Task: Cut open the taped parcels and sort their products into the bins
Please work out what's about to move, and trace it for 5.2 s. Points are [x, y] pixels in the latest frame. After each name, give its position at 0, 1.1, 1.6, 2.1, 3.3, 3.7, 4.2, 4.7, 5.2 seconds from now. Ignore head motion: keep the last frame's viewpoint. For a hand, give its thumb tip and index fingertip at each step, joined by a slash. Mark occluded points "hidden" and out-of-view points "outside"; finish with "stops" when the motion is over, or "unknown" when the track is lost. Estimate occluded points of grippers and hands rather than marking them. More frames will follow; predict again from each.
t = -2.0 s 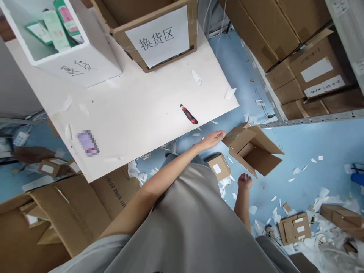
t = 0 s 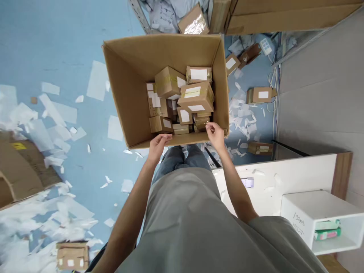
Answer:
yellow-taped parcel with white labels: [196, 98] [196, 98] [195, 99] [198, 104] [173, 115] [194, 126] [205, 144] [210, 154] [248, 199]
left hand: [169, 134]/[169, 137] [155, 118]/[156, 118] [178, 105]/[176, 104] unknown
right hand: [206, 126]/[204, 126] [184, 111]/[184, 111] [203, 99]/[207, 101] [206, 109]/[206, 112] [188, 110]/[193, 113] [212, 142]/[215, 141] [236, 176]/[233, 170] [247, 188]/[242, 182] [279, 232]/[276, 226]

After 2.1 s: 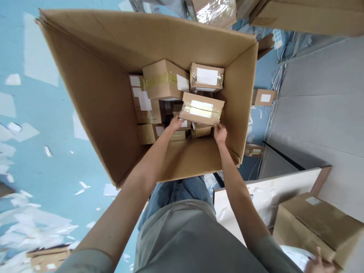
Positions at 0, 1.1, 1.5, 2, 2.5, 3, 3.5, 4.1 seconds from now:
yellow-taped parcel with white labels: [201, 110] [181, 141] [210, 163] [224, 185] [227, 193] [251, 220] [242, 228] [239, 227]
right hand: [215, 123]/[214, 126] [213, 158]/[214, 150] [256, 222]/[248, 203] [276, 254]/[262, 230] [280, 257]/[267, 237] [278, 253]/[275, 246] [263, 246]/[264, 240] [242, 203]/[239, 187]

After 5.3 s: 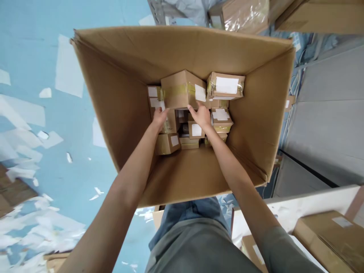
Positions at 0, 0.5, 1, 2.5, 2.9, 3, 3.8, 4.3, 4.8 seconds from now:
larger yellow-taped parcel: [183, 90] [182, 91] [186, 117] outside outside outside stops
small flat taped parcel: [226, 86] [226, 86] [226, 86] [226, 86] [226, 86] [226, 86] [226, 86] [226, 86] [217, 91]
right hand: [185, 103]/[193, 100] [188, 101]/[194, 96] [223, 165]/[230, 133] outside outside outside [248, 208]/[252, 187] [236, 107]/[245, 102] [219, 99]/[228, 89]

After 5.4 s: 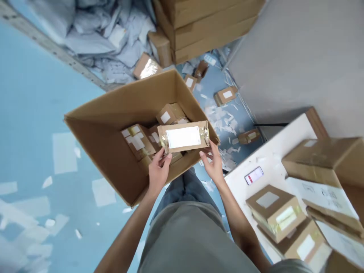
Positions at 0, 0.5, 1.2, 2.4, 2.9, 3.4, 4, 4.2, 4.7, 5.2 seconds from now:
yellow-taped parcel with white labels: [277, 212] [277, 212] [277, 212] [308, 217] [310, 219] stops
larger yellow-taped parcel: [301, 244] [301, 244] [301, 244] hidden [337, 252] stops
small flat taped parcel: [184, 137] [285, 201] outside hidden outside [325, 237] [269, 210] [270, 211] [268, 214] [268, 214]
left hand: [171, 153]/[167, 147] [256, 192]/[248, 178] outside [308, 234]/[299, 215] outside/[348, 253] [319, 272]/[305, 240] [263, 213]/[256, 194] [266, 209]/[265, 195] [261, 208]/[257, 202] [257, 210]/[253, 205]
right hand: [201, 152]/[206, 138] [297, 240]/[303, 228] outside unknown

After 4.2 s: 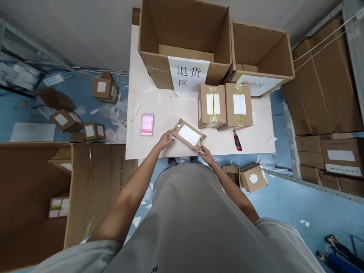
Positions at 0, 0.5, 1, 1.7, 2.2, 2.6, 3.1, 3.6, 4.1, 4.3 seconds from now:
small flat taped parcel: [188, 135] [185, 140] [185, 140] [183, 144] [183, 143] [182, 145] [183, 145] [199, 144] [197, 142] [188, 144]
left hand: [177, 140]/[173, 130] [170, 144]/[169, 143] [167, 150]/[169, 147] [162, 149]/[165, 144] [167, 149]/[169, 146] [168, 155]/[169, 151] [170, 143]/[168, 144] [201, 143]/[197, 145] [197, 142]/[194, 145] [175, 143]/[174, 144]
right hand: [197, 151]/[198, 144] [199, 142]/[196, 148] unknown

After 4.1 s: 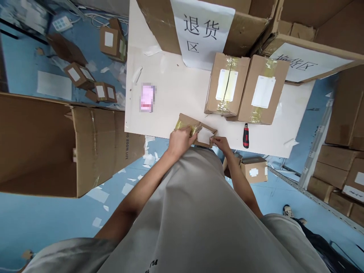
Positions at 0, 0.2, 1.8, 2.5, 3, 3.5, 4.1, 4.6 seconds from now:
yellow-taped parcel with white labels: [226, 86] [226, 86] [223, 86] [205, 78] stops
larger yellow-taped parcel: [262, 91] [262, 91] hidden [241, 85] stops
small flat taped parcel: [197, 131] [187, 131] [177, 125] [177, 125] [191, 126] [184, 125] stops
red and black utility knife: [246, 136] [246, 136] [246, 136] [244, 134] [211, 132] [188, 129] [175, 127] [173, 127]
left hand: [195, 133]/[192, 135] [172, 127]/[172, 127] [208, 102]/[206, 97] [158, 117]/[154, 115] [173, 126]/[170, 120] [167, 128]/[168, 123] stops
right hand: [209, 137]/[215, 144] [198, 133]/[205, 140] unknown

